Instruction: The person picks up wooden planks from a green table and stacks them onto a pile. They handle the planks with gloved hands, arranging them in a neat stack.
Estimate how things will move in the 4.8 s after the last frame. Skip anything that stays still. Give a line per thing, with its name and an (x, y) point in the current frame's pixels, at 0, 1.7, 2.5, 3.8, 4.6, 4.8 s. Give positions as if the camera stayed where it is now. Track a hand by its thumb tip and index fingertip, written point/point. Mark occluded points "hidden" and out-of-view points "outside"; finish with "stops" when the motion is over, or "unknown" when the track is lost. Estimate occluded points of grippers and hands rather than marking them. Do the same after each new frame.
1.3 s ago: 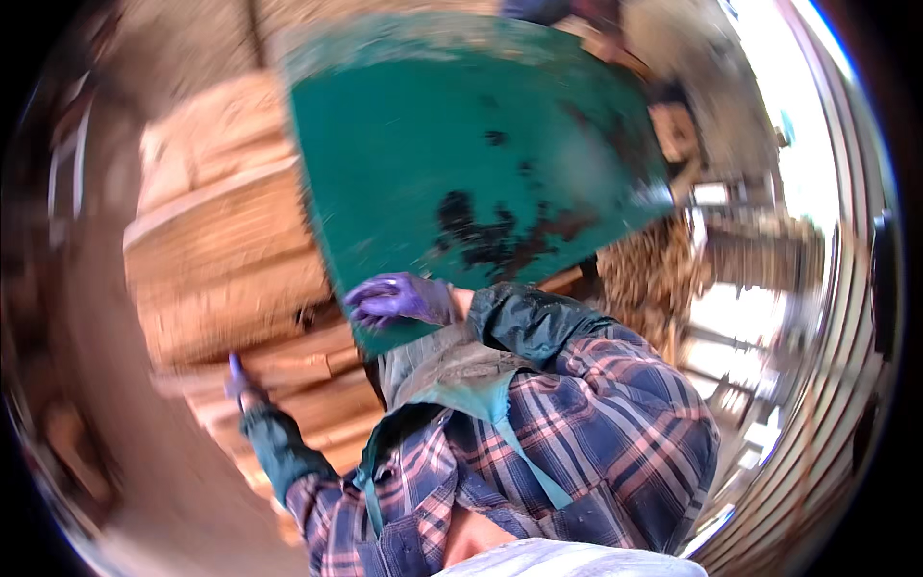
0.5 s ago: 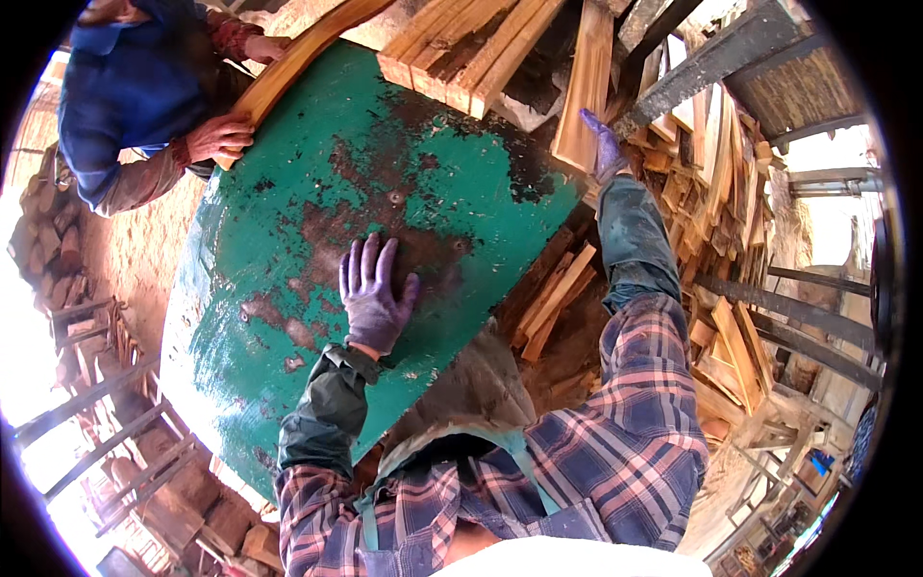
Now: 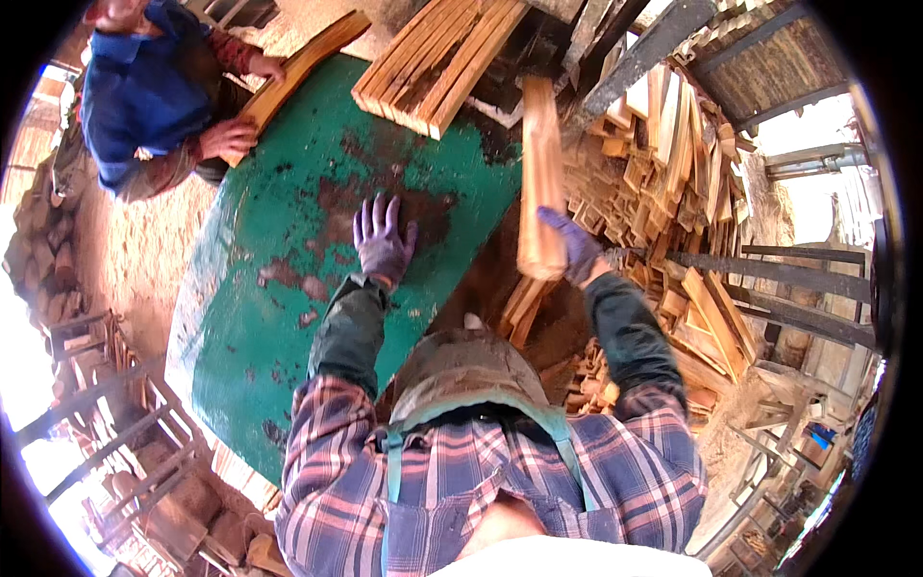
bark-backed wooden slab: (542, 176) (723, 111) hidden hidden hidden hidden
left hand: (412, 223)/(395, 197) (635, 181)/(638, 151) (362, 408)/(360, 389) (400, 384)/(391, 378) (385, 389)/(385, 365) (436, 353)/(440, 339)
right hand: (547, 210)/(535, 216) (730, 139)/(733, 136) (505, 220)/(497, 212) (516, 167)/(511, 169) (527, 184)/(516, 185) (529, 188)/(518, 193)

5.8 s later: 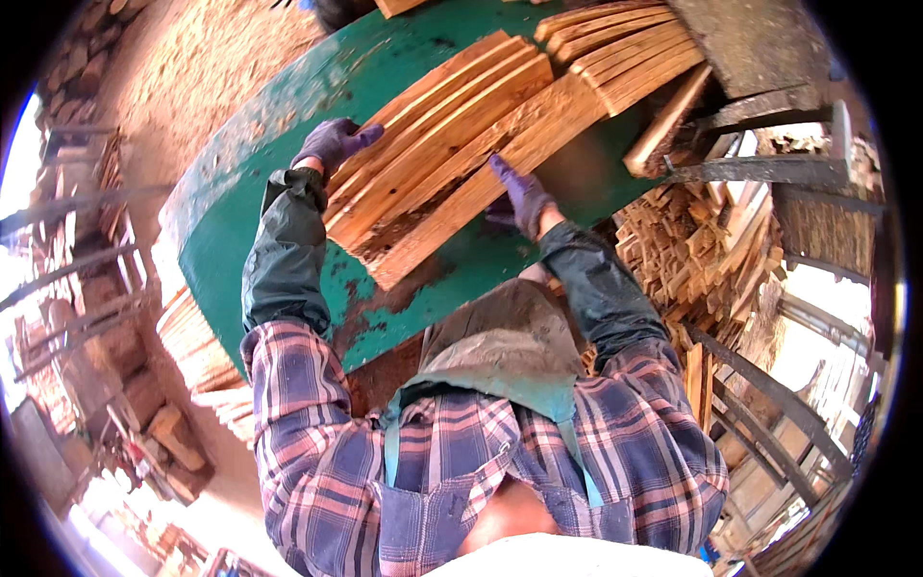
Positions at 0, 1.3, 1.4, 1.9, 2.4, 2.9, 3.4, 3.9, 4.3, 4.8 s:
bundle of sawn planks: (454, 151) (340, 224) (337, 216) (324, 240) (326, 244) (317, 242) (305, 222) stops
pale wooden planks: hidden (418, 157) (409, 148) (429, 141) (435, 147) (375, 212) (365, 190) (605, 225) (765, 266) hidden
narrow bark-backed slab: (668, 120) (668, 120) (668, 120) (668, 120) (668, 120) (668, 120) (668, 120) (668, 120) (668, 120) (622, 217)
bundle of sawn planks: (620, 50) (620, 50) (620, 50) (620, 50) (620, 50) (620, 50) (620, 50) (620, 50) (620, 50) (493, 107)
left hand: (377, 134)/(353, 142) (425, 237)/(393, 205) (411, 236)/(386, 199) (361, 271)/(334, 246) (370, 281)/(347, 256) (360, 280)/(325, 256) (400, 272)/(374, 242) (591, 421)/(616, 406) (734, 309)/(751, 289) (470, 153)/(460, 133)
right hand: (489, 157)/(489, 172) (477, 197)/(486, 158) (464, 211)/(468, 161) (479, 187)/(476, 133) (463, 194)/(451, 138) (352, 243)/(372, 203) (383, 232)/(385, 219) (585, 317)/(579, 298) (747, 298)/(741, 281) (615, 265)/(616, 227)

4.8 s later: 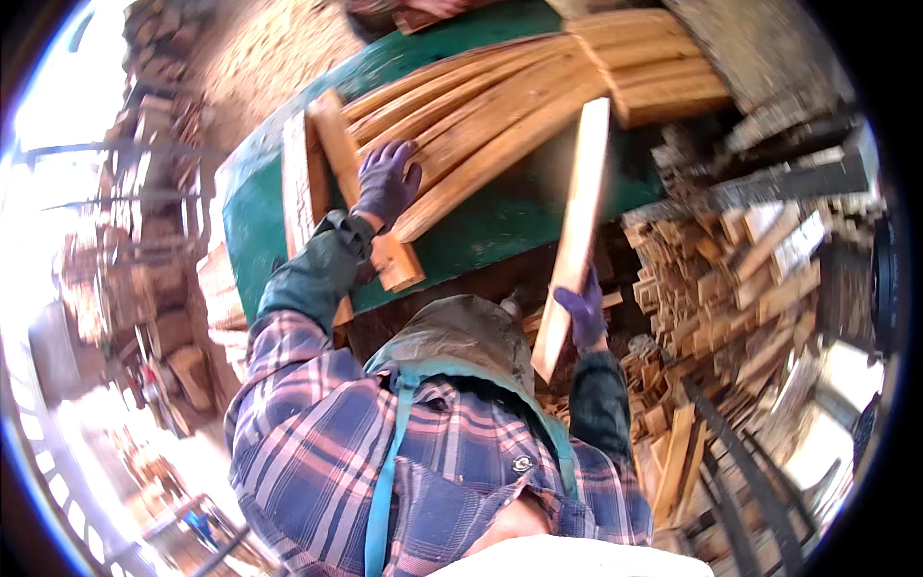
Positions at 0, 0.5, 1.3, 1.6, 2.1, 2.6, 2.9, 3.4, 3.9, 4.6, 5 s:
bundle of sawn planks: (306, 195) (306, 195) (313, 216) (305, 233) (232, 326) (240, 374) (216, 356) stops
flat wooden plank: (353, 180) (301, 201) (276, 219) (256, 252) (192, 342) hidden hidden hidden hidden hidden hidden
narrow bark-backed slab: (573, 238) (540, 57) hidden hidden hidden hidden hidden hidden hidden hidden hidden
bundle of sawn planks: (476, 123) (402, 134) (402, 134) (402, 134) (402, 134) (402, 134) (402, 134) (420, 176) (383, 185) (226, 271) (196, 226)
bark-edged plank: hidden hidden hidden hidden hidden hidden (254, 183) (308, 120) (312, 199) (182, 301) (149, 269)
left hand: (424, 161)/(417, 143) (362, 220)/(359, 201) (298, 248)/(297, 247) (277, 260)/(288, 249) (219, 332)/(226, 328) (255, 377)/(266, 380) (221, 321)/(222, 318) (331, 180)/(320, 161) (309, 269)/(316, 247) (190, 290)/(196, 283) (164, 257)/(170, 253)
right hand: (559, 290)/(580, 253) (568, 73)/(561, 75) (332, 189)/(351, 177) (324, 192)/(343, 189) (228, 316)/(232, 305) (262, 389)/(269, 376) (246, 385)/(252, 374) (447, 190)/(473, 160) (419, 164)/(430, 142) (197, 264)/(199, 249) (150, 234)/(153, 221)

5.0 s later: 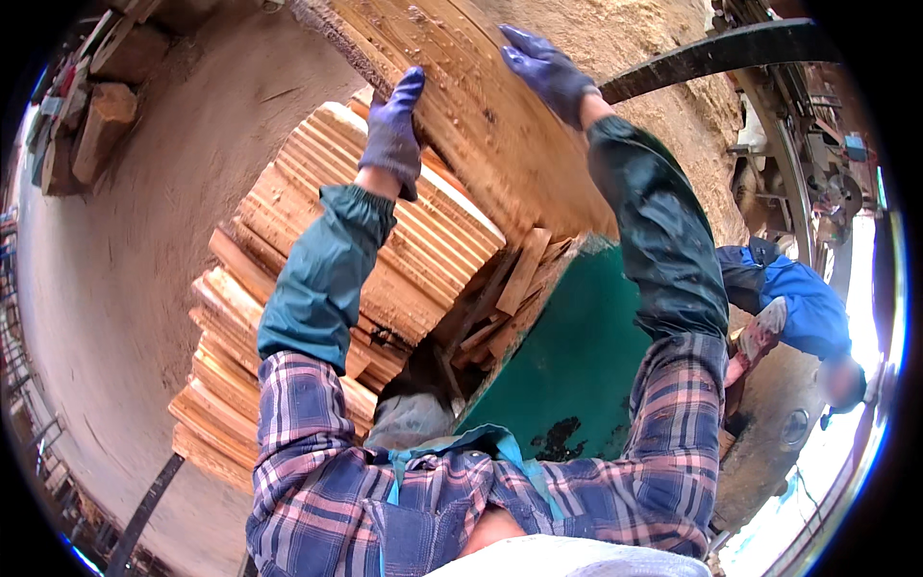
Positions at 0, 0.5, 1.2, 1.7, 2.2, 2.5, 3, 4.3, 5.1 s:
bundle of sawn planks: (469, 101) (445, 94) stops
thick wooden slab: hidden hidden (673, 457) (666, 448) (667, 502) (692, 535) hidden hidden hidden
bark-edged plank: (378, 72) (433, 154) (692, 309) (685, 305) stops
bundle of sawn planks: (718, 410) (718, 410) (718, 410) (718, 410) (718, 410) (708, 386) (671, 424) (557, 415) (514, 163)
thin wooden plank: hidden hidden hidden (704, 420) (704, 420) (704, 420) (667, 458) hidden hidden
left hand: (410, 84)/(415, 87) (444, 131)/(447, 137) (656, 339)/(677, 302) (676, 459)/(687, 441) (690, 511)/(695, 494) (730, 385)/(733, 365) (675, 442)/(673, 425) (561, 432)/(550, 379) (558, 271)/(547, 257)
right hand: (495, 54)/(499, 32) (581, 222)/(591, 192) (681, 453)/(677, 462) (662, 460)/(661, 452) (658, 511)/(660, 504) (675, 496)/(675, 485) (681, 445)/(678, 443) (586, 438)/(605, 412) (570, 222)/(577, 197)

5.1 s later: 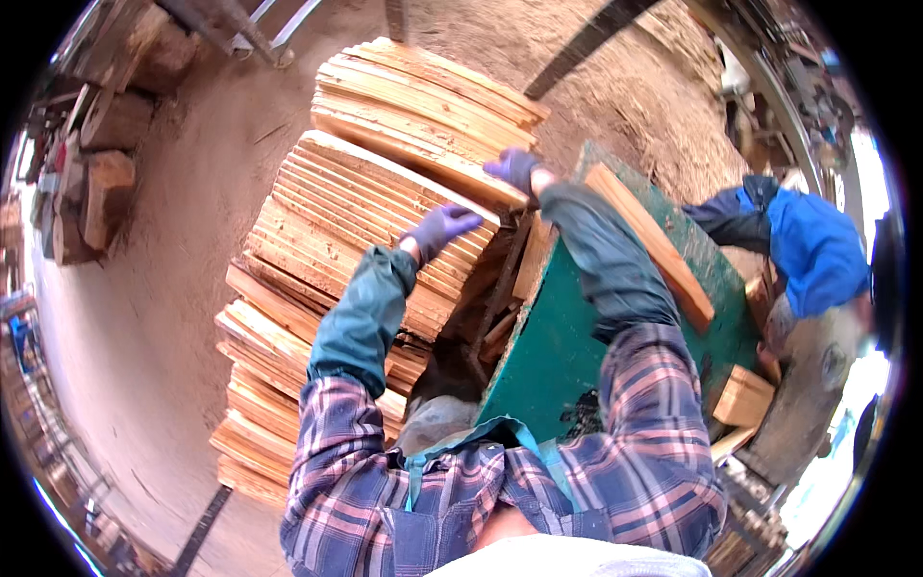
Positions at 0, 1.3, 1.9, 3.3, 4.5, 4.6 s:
bark-edged plank: (652, 245) (652, 245) (652, 245) (652, 245) (543, 131) (555, 126)
bundle of sawn planks: (421, 133) hidden hidden (209, 127) hidden hidden
thick wooden slab: (733, 443) (616, 387) (738, 470) hidden hidden hidden
bundle of sawn planks: (743, 397) (743, 397) (695, 268) (426, 177) (318, 59) (318, 59)
left hand: (471, 212)/(468, 206) (697, 421)/(681, 409) (722, 235)/(714, 218) (334, 246)/(315, 179) (481, 137)/(501, 90) (491, 140)/(513, 95)
right hand: (476, 170)/(489, 152) (626, 436)/(623, 427) (725, 414)/(723, 400) (498, 143)/(466, 129) (510, 321)/(511, 300) (542, 326)/(542, 308)

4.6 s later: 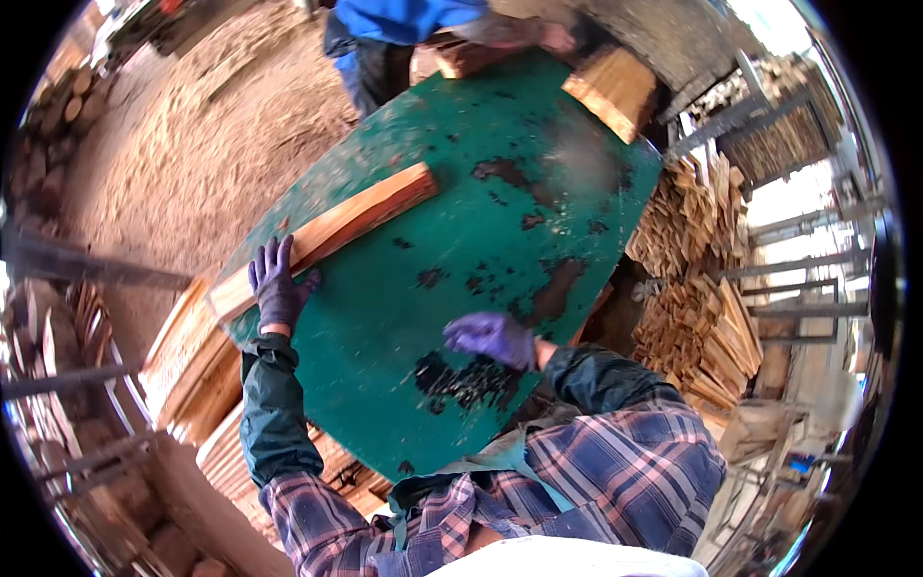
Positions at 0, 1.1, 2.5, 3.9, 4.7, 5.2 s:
bark-edged plank: (325, 235) (554, 174) (554, 174) (516, 254) (703, 291) (628, 314)
bundle of sawn planks: (610, 91) (610, 91) (605, 156) (618, 216) (618, 216) (590, 230)
bark-edged plank: hidden hidden (597, 129) (568, 261) (677, 287) (599, 323)
left hand: (311, 286)/(286, 250) (613, 217)/(590, 175) (635, 208)/(605, 190) (508, 296)/(466, 271) (649, 264)/(642, 247) (602, 259)/(579, 240)
right hand: (458, 352)/(447, 340) (591, 267)/(580, 274) (628, 152)/(629, 151) (567, 284)/(544, 298) (665, 322)/(657, 314) (606, 311)/(597, 306)

